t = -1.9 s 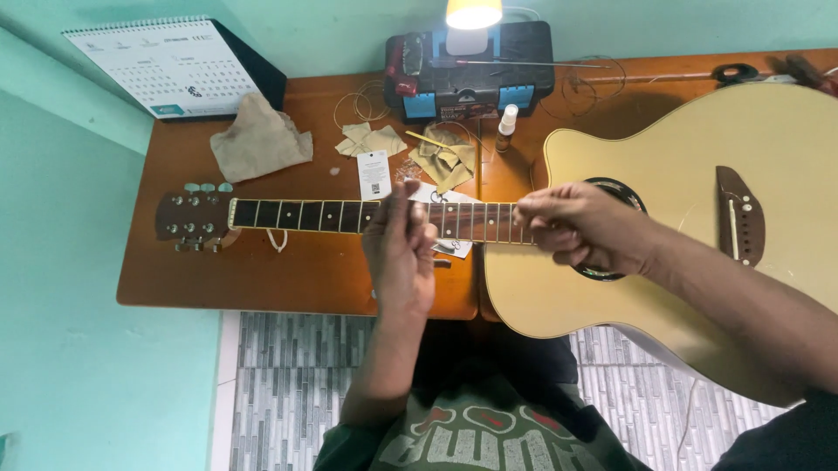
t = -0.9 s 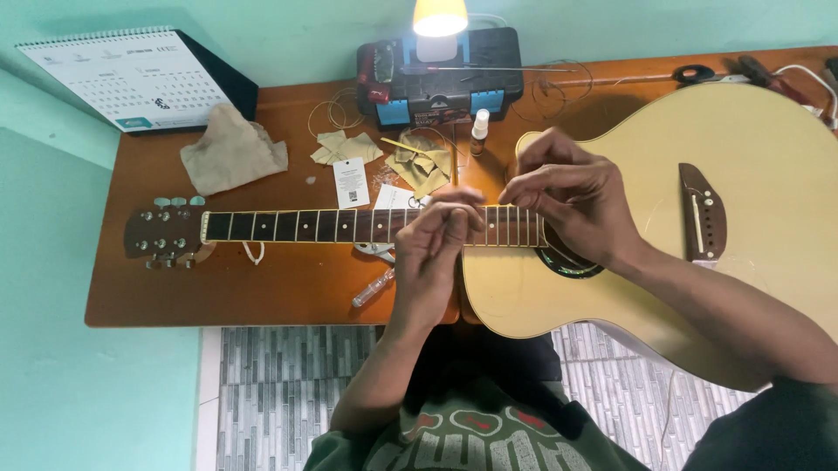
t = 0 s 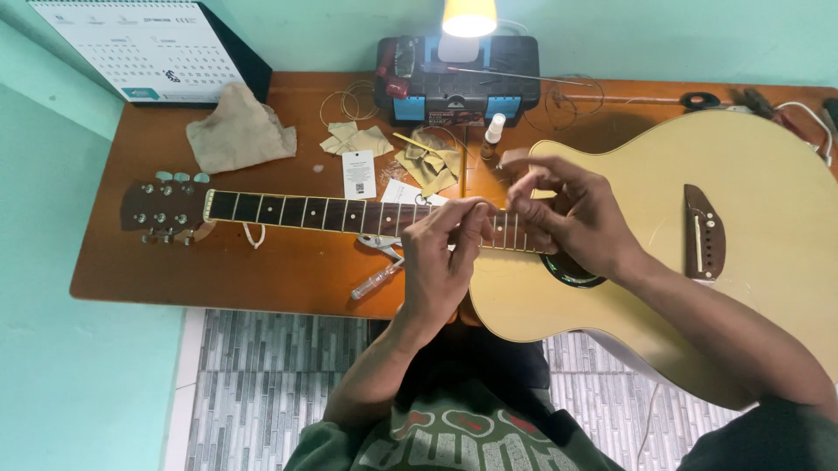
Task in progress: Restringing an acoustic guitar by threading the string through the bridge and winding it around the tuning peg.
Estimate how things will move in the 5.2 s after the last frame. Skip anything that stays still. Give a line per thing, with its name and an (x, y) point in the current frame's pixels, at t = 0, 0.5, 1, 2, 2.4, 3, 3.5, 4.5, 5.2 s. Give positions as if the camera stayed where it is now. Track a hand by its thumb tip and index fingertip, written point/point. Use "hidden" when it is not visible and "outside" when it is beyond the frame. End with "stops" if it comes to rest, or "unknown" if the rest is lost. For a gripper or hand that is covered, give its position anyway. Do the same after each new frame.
thin metal guitar string: (498, 209) (496, 207) (509, 217) (479, 231) (481, 234) (488, 211) (518, 209) (512, 206) (504, 212)
left hand: (480, 209)/(498, 214) (476, 206)/(494, 210) (495, 221)/(512, 236) (430, 181)/(455, 197) (431, 191)/(454, 210) (477, 201)/(491, 223) (510, 226)/(515, 253) (478, 205)/(502, 233) (488, 211)/(501, 247)
right hand: (513, 202)/(504, 163) (521, 204)/(499, 208) (524, 188)/(504, 177) (475, 247)/(468, 230) (486, 244)/(492, 267) (519, 236)/(476, 215) (530, 182)/(522, 186) (554, 173)/(545, 150) (507, 223)/(503, 209)

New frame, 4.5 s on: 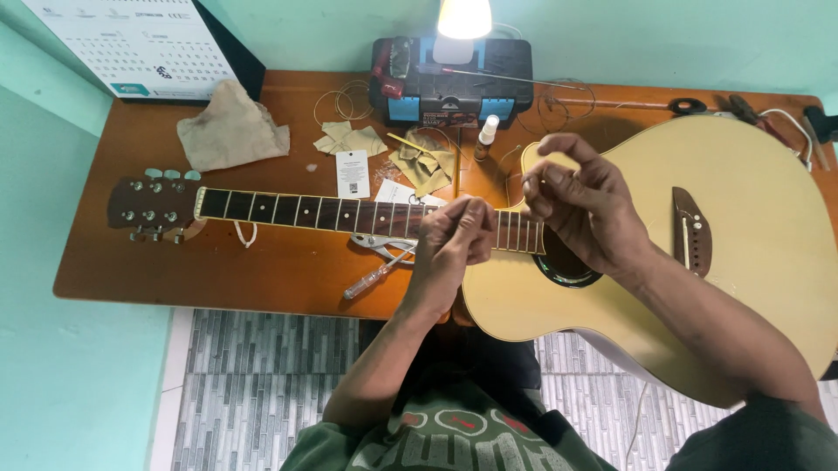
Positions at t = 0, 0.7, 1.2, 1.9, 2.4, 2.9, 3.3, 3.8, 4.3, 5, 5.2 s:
thin metal guitar string: (508, 204) (500, 210) (489, 210) (501, 204) (497, 213) (515, 198) (490, 189) (451, 182) (496, 192) (413, 183) (386, 159)
left hand: (474, 204)/(497, 231) (484, 209)/(497, 245) (459, 201)/(484, 229) (468, 203)/(483, 230) (476, 209)/(489, 242) (493, 206)/(520, 225) (465, 187)/(491, 195) (422, 177)/(443, 182) (452, 192)/(474, 201) (365, 169)/(393, 169) (363, 165)/(383, 167)
right hand: (549, 172)/(540, 150) (502, 221)/(499, 207) (492, 219)/(501, 164) (519, 188)/(563, 114) (530, 231)/(513, 254) (540, 156)/(530, 213) (572, 156)/(498, 155) (493, 226)/(479, 192) (540, 172)/(526, 189) (502, 247)/(470, 229) (490, 238)/(465, 211)

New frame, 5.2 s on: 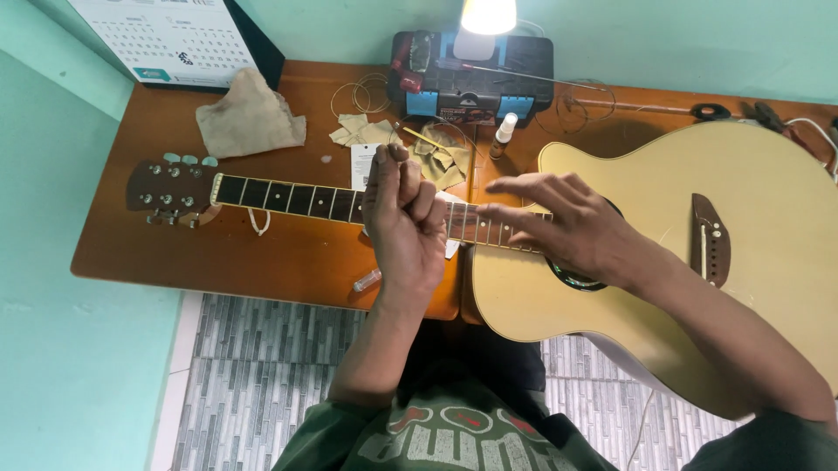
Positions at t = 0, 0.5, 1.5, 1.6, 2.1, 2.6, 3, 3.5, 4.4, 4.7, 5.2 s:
thin metal guitar string: (406, 150) (386, 171) (487, 157) (495, 155) (496, 185) (512, 199) (513, 191) (514, 191) (513, 147) (508, 153) (527, 143)
left hand: (382, 155)/(403, 158) (346, 157)/(365, 154) (397, 167)/(411, 165) (414, 173)/(431, 170) (451, 185)/(464, 190) (486, 189)/(510, 208) (485, 193)/(507, 210) (496, 199)/(509, 216) (444, 177)/(462, 170) (450, 181)/(470, 176) (485, 192)/(510, 195)
right hand: (507, 234)/(483, 206) (503, 293)/(491, 218) (554, 168)/(530, 160) (545, 175)/(522, 162) (551, 197)/(555, 156) (539, 229)/(512, 243) (554, 214)/(528, 185) (521, 226)/(517, 220) (606, 145)/(584, 132) (568, 147)/(546, 151) (578, 156)/(555, 171)

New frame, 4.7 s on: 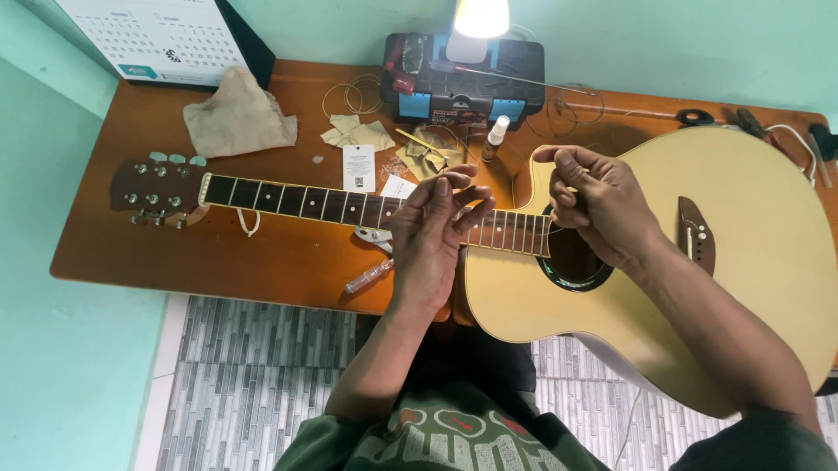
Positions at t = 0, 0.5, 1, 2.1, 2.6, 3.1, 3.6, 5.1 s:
thin metal guitar string: (500, 157) (520, 147) (479, 205) (498, 181) (512, 175) (518, 194) (503, 178) (517, 183)
left hand: (443, 184)/(464, 179) (478, 195)/(503, 198) (430, 183)/(449, 176) (466, 178)/(485, 166) (479, 176)/(501, 174) (506, 206)/(522, 216) (467, 164)/(487, 161) (504, 199)/(524, 197)
right hand: (559, 151)/(537, 155) (569, 161)/(547, 175) (538, 299)/(539, 294) (506, 237)/(509, 231) (538, 216)/(549, 223) (582, 179)/(536, 210) (552, 243)/(547, 238) (548, 169)/(536, 143)

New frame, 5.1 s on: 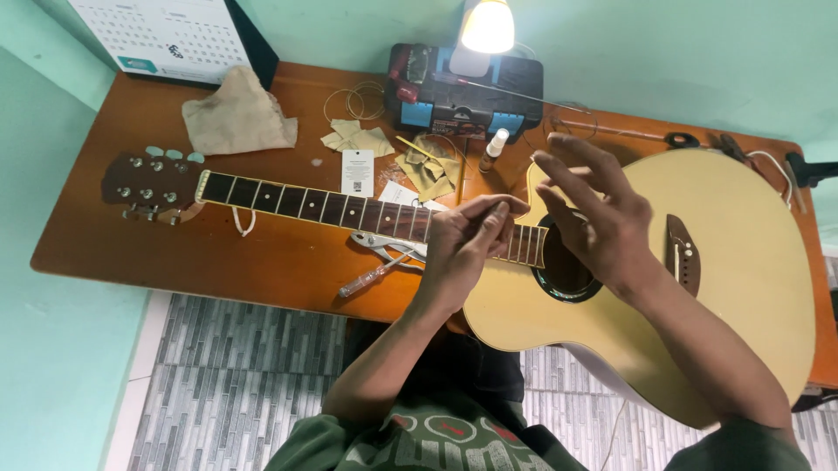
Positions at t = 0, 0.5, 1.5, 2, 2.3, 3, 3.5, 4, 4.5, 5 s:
thin metal guitar string: (519, 194) (522, 202) (525, 203) (519, 203) (524, 203) (528, 204) (499, 188) (496, 200) (500, 208) (477, 201)
left hand: (505, 209)/(524, 207) (510, 220)/(529, 225) (511, 212)/(525, 230) (498, 205)/(515, 215) (508, 216)/(523, 232) (507, 218)/(522, 223) (461, 186)/(477, 173) (462, 191)/(481, 181) (459, 193)/(479, 187) (430, 181)/(446, 172)
right hand: (548, 181)/(539, 155) (539, 217)/(548, 230) (562, 193)/(539, 201) (539, 220)/(549, 146) (544, 200)/(541, 187) (572, 187)/(545, 195) (503, 262)/(488, 213) (504, 250)/(502, 228) (510, 233)/(523, 229) (503, 257)/(498, 243)

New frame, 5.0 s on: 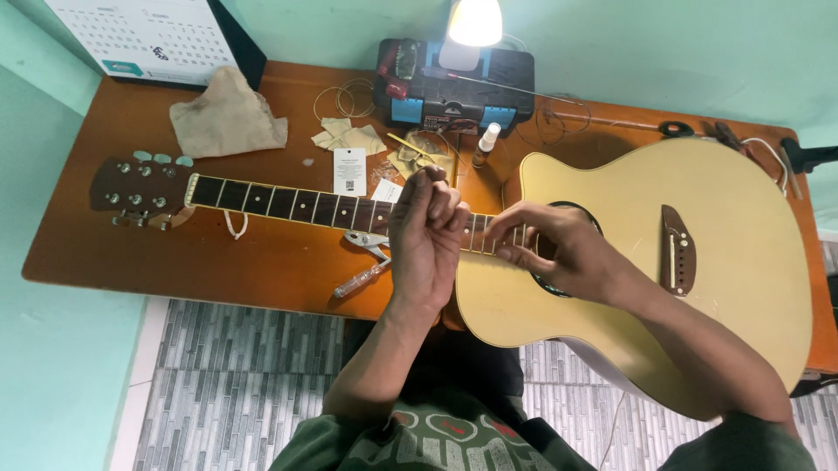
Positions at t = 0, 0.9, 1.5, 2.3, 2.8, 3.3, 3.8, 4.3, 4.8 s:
thin metal guitar string: (469, 199) (489, 200) (488, 208) (507, 206) (510, 199) (511, 208) (513, 206) (518, 213) (525, 211)
left hand: (420, 180)/(436, 170) (427, 188)/(443, 173) (432, 192)/(448, 190) (463, 201)/(485, 208) (521, 248)/(507, 222) (515, 245)/(497, 230) (526, 252)/(490, 236) (522, 231)/(485, 231) (518, 232)/(487, 229)
right hand: (496, 254)/(491, 240) (538, 261)/(526, 261) (522, 272)/(508, 274) (547, 216)/(532, 220) (525, 211)/(519, 207) (522, 222)/(519, 191) (529, 216)/(520, 209) (547, 211)/(537, 212) (559, 231)/(567, 203)

